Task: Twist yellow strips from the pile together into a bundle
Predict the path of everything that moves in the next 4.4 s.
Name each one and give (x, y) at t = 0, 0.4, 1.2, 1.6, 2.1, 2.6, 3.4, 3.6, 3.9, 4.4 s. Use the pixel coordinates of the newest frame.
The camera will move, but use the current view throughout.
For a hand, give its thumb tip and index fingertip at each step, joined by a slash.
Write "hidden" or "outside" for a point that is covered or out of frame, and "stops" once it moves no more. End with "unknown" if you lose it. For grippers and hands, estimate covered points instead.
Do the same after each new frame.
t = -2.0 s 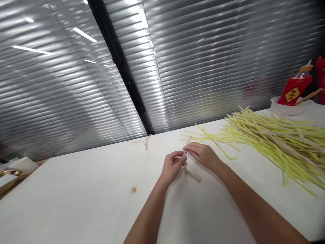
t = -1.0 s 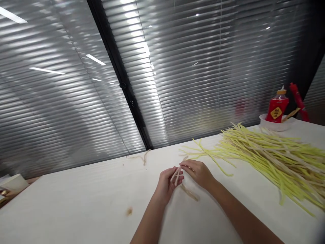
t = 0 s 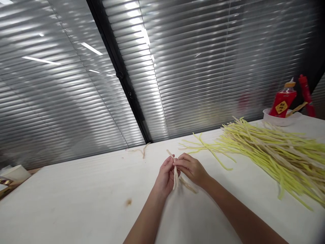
beige pipe cleaner: (175, 169) (175, 168) (175, 160) (178, 160) (173, 158) (170, 158) (170, 160) (169, 162) (162, 162) (169, 167)
short folded beige pipe cleaner: (188, 186) (188, 186) (188, 186) (188, 186) (188, 186) (188, 186) (188, 186) (188, 186) (188, 186) (188, 160)
left hand: (174, 159)/(174, 157) (172, 159)/(171, 158) (177, 161)/(174, 161) (177, 161)/(175, 160) (175, 161)/(175, 159) (173, 159)/(175, 158) (170, 159)/(170, 161) (168, 159)/(168, 162) (162, 159)/(161, 160) (170, 166)/(169, 161)
right hand: (178, 166)/(172, 165) (178, 167)/(172, 164) (182, 156)/(183, 156) (181, 157)/(180, 152) (179, 164)/(173, 157) (182, 166)/(172, 157) (179, 165)/(173, 161) (176, 165)/(173, 165) (186, 186)/(188, 175) (184, 164)/(185, 163)

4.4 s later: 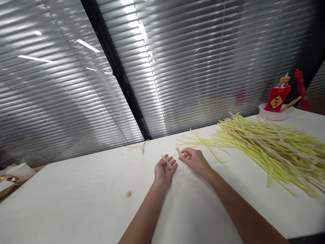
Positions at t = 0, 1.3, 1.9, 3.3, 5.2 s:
small bunch of yellow pipe cleaners: (203, 142) (203, 142) (203, 142) (181, 153) (203, 153)
right hand: (180, 158)/(181, 157) (176, 165)/(174, 162) (203, 146)/(203, 140) (181, 152)/(180, 153) (185, 148)/(181, 146)

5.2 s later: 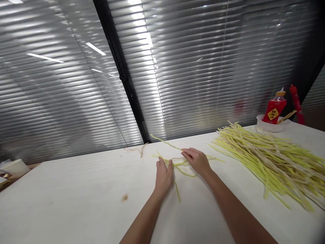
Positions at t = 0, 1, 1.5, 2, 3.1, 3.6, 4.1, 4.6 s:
yellow pipe cleaner: (174, 146) (167, 155) (177, 150) (173, 153) (169, 162) stops
right hand: (184, 153)/(181, 151) (181, 150)/(182, 150) (178, 155)/(179, 151) (177, 158)/(176, 156) (175, 168)/(172, 162) (175, 166)/(170, 160) (175, 166)/(169, 165) (175, 165)/(173, 167)

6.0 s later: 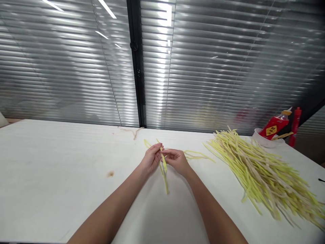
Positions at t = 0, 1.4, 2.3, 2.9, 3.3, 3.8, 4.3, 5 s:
yellow pipe cleaner: (163, 158) (166, 147) (164, 148) stops
left hand: (162, 144)/(162, 145) (166, 148)/(169, 147) (166, 146)/(168, 148) (165, 145)/(167, 147) stops
right hand: (163, 160)/(161, 153) (166, 153)/(168, 156) (166, 155)/(165, 154) (164, 154)/(164, 155) (165, 155)/(163, 153) (165, 152)/(162, 153) (163, 154)/(165, 153) (167, 152)/(165, 154)

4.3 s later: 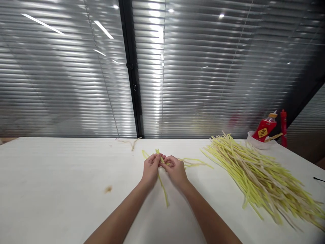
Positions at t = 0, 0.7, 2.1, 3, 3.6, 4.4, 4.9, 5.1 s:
yellow pipe cleaner: (161, 159) (161, 158) (141, 152) (149, 151) hidden hidden (147, 156) (147, 156)
yellow pipe cleaner: (161, 182) (161, 182) (158, 171) (172, 156) (170, 155) (158, 153) (158, 157) (158, 157)
left hand: (161, 154)/(163, 156) (161, 155)/(163, 157) (141, 149)/(144, 152) (152, 151)/(151, 151) (158, 155)/(157, 149) (151, 150)/(151, 152) (165, 156)/(167, 159) (165, 157)/(167, 161)
right hand: (162, 164)/(164, 163) (165, 162)/(164, 163) (163, 170)/(156, 167) (171, 155)/(169, 155) (171, 157)/(169, 154) (170, 154)/(170, 153) (167, 158)/(167, 158) (166, 160)/(166, 158)

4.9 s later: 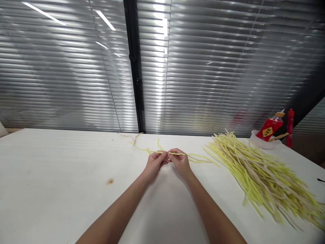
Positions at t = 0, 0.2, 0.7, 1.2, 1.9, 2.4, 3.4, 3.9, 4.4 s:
left hand: (166, 152)/(168, 155) (166, 152)/(168, 156) (167, 154)/(167, 156) (168, 154)/(167, 157) (169, 155)/(169, 160) (169, 158)/(170, 159) (167, 154)/(166, 156) stops
right hand: (169, 154)/(169, 153) (168, 155)/(167, 153) (168, 155)/(168, 155) (168, 155)/(168, 156) (170, 157)/(169, 158) (170, 159)/(170, 160) (168, 157)/(166, 153) (168, 156)/(168, 156) (167, 156)/(168, 156)

